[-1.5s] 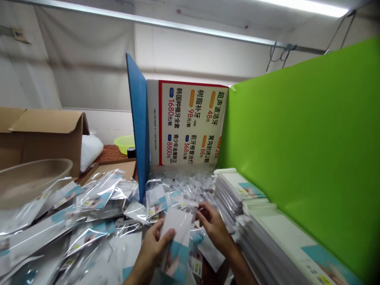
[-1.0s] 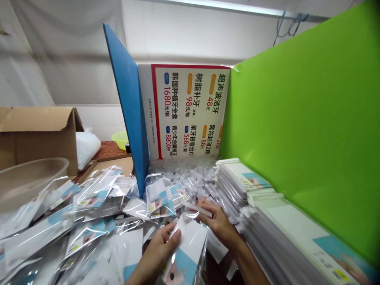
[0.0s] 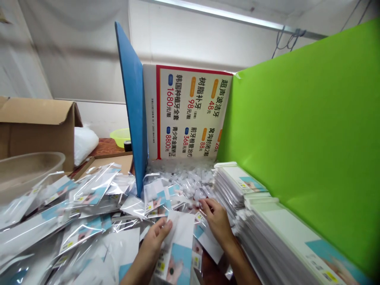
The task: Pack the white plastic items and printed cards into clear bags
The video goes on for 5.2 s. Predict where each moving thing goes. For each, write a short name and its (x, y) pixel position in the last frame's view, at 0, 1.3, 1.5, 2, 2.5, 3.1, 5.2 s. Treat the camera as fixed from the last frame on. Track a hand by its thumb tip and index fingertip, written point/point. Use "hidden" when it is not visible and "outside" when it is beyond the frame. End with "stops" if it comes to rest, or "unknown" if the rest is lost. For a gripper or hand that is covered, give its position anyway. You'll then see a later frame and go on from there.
clear bag with printed card: (176, 249) (180, 255) (179, 258) (179, 258) (178, 257) (178, 256) hidden
white plastic stick: hidden (194, 209) (194, 210) (194, 209) (186, 205) hidden hidden
left hand: (174, 220)/(178, 224) (176, 223)/(181, 222) (178, 225)/(183, 224) (178, 225)/(183, 224) (177, 223)/(181, 225) (176, 225)/(181, 224) (168, 221)/(175, 214)
right hand: (200, 199)/(197, 203) (192, 213)/(186, 212) (193, 219)/(192, 215) (199, 204)/(183, 215) (193, 217)/(181, 218) (188, 222)/(180, 227) unknown

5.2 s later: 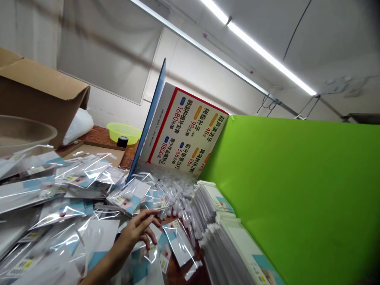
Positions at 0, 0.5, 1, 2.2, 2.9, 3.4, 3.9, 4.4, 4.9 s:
clear bag with printed card: (249, 252) (212, 242) (168, 230) (163, 224) (166, 241) (166, 241) (166, 238) (166, 242) (166, 239)
left hand: (155, 215)/(158, 213) (156, 217)/(161, 217) (151, 235)/(169, 230) (158, 219)/(153, 214) (163, 233)/(158, 217) (159, 227)/(157, 216) (161, 224)/(161, 218) (162, 227)/(160, 221) (160, 223)/(162, 217)

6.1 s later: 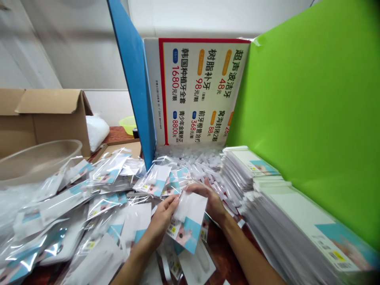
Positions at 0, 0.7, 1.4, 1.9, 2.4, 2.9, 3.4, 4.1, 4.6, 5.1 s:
clear bag with printed card: (188, 220) (191, 201) (190, 198) (190, 200) (186, 193) (185, 183) (187, 187) (186, 188) (142, 203) (119, 207)
left hand: (181, 198)/(185, 195) (171, 191)/(180, 190) (181, 199)/(182, 203) (183, 200)/(181, 207) (180, 198)/(180, 203) unknown

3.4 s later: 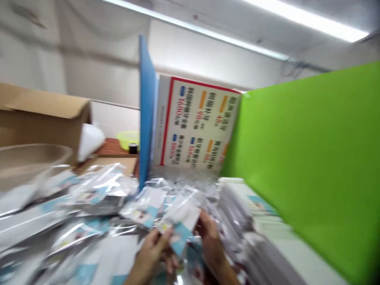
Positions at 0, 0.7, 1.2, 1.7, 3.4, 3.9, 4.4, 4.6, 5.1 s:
clear bag with printed card: (180, 219) (180, 220) (127, 236) (97, 239) hidden hidden (104, 224) stops
left hand: (173, 229)/(171, 238) (160, 222)/(170, 230) (174, 230)/(174, 236) (151, 217)/(170, 223) (165, 226)/(168, 227) unknown

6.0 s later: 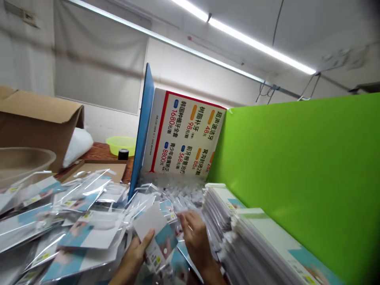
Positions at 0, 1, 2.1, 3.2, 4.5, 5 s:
clear bag with printed card: (156, 235) (154, 247) (165, 271) hidden (166, 269) (168, 266)
left hand: (154, 228)/(160, 231) (162, 242)/(155, 239) (173, 257)/(167, 242) unknown
right hand: (181, 216)/(174, 222) (182, 228)/(183, 225) (188, 222)/(187, 210) (183, 226)/(178, 220) (185, 222)/(186, 214) (184, 222)/(175, 228)

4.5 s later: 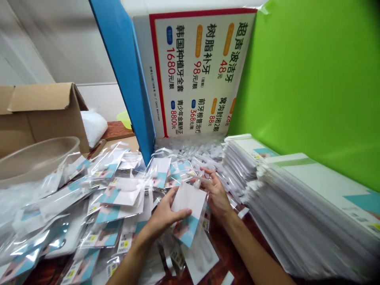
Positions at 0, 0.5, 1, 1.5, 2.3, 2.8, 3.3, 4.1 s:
clear bag with printed card: (188, 213) (188, 211) (187, 212) (187, 211) (185, 205) (193, 176) hidden hidden
clear bag with printed card: (327, 190) (327, 190) (327, 190) (327, 190) (327, 190) (327, 190) (327, 190) (317, 185)
left hand: (191, 210)/(186, 188) (191, 208)/(186, 186) (190, 207)/(184, 185) (194, 215)/(185, 185) (192, 209)/(180, 181) (194, 211)/(187, 188) (189, 211)/(201, 203) (189, 208)/(198, 201)
right hand: (200, 177)/(203, 170) (200, 177)/(191, 182) (205, 177)/(185, 182) (193, 185)/(186, 188) (198, 181)/(194, 179) (199, 165)/(204, 171) (171, 167)/(172, 165) (328, 205)/(316, 191)

